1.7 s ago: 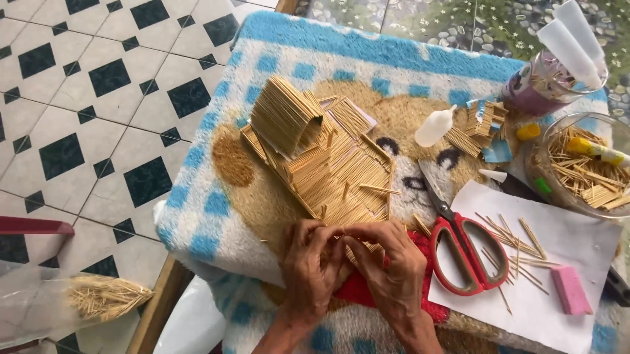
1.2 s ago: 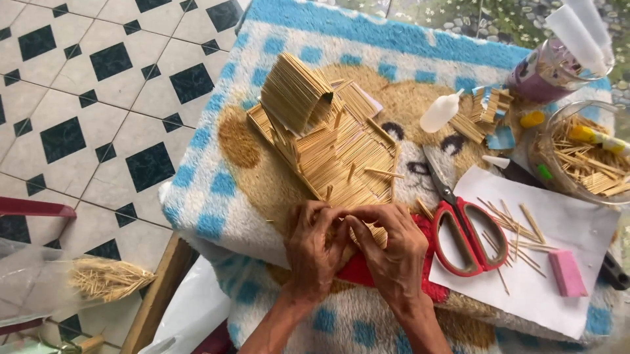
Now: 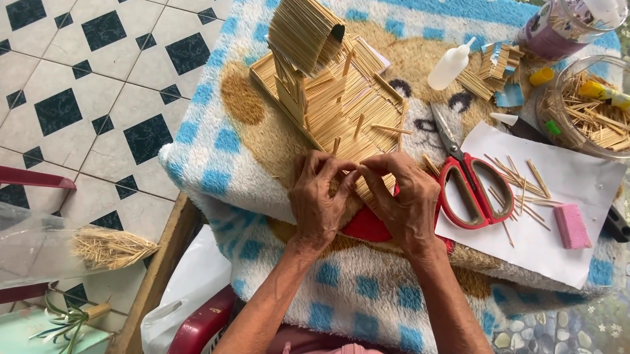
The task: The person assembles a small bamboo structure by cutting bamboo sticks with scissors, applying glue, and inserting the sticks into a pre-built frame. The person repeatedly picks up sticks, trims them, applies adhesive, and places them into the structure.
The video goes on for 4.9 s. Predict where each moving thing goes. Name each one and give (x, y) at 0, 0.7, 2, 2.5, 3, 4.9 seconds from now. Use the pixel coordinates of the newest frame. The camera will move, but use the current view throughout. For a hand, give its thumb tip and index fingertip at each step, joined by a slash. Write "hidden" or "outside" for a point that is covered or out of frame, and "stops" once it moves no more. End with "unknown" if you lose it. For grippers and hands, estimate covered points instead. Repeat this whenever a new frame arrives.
left hand: (359, 169)/(355, 169) (359, 167)/(354, 168) (342, 170)/(352, 165) (325, 169)/(338, 158) (309, 191)/(314, 182) unknown
right hand: (360, 167)/(362, 168) (357, 165)/(362, 166) (365, 166)/(363, 162) (371, 163)/(373, 151) (420, 214)/(414, 205) outside

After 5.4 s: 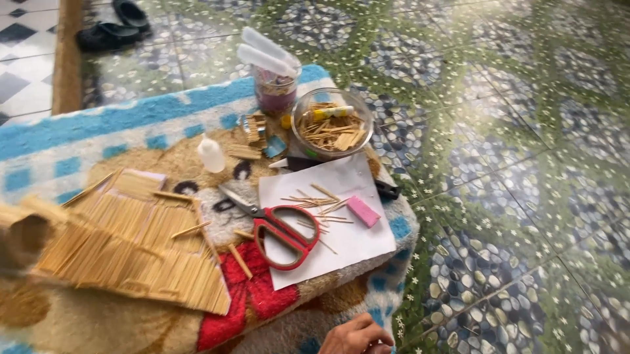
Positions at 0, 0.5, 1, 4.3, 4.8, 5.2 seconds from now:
left hand: (393, 341)/(390, 344) (434, 352)/(449, 322) (428, 351)/outside unknown

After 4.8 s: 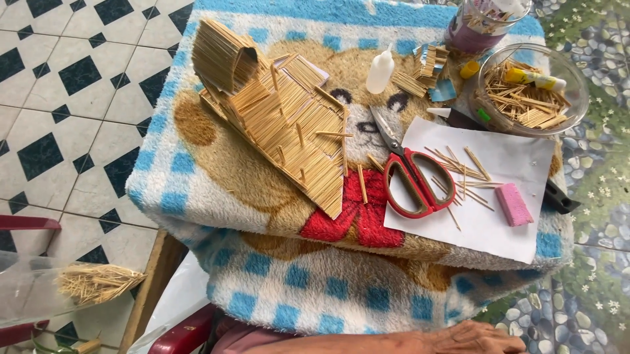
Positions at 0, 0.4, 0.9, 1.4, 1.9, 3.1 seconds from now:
bamboo stick: (362, 184) (362, 184) (362, 184) (361, 177) (355, 157) (326, 153)
left hand: outside (214, 199)/(222, 182) (115, 97)/(129, 94) (132, 100)/(141, 96) (137, 101)/(146, 98) (139, 103)/(145, 98)

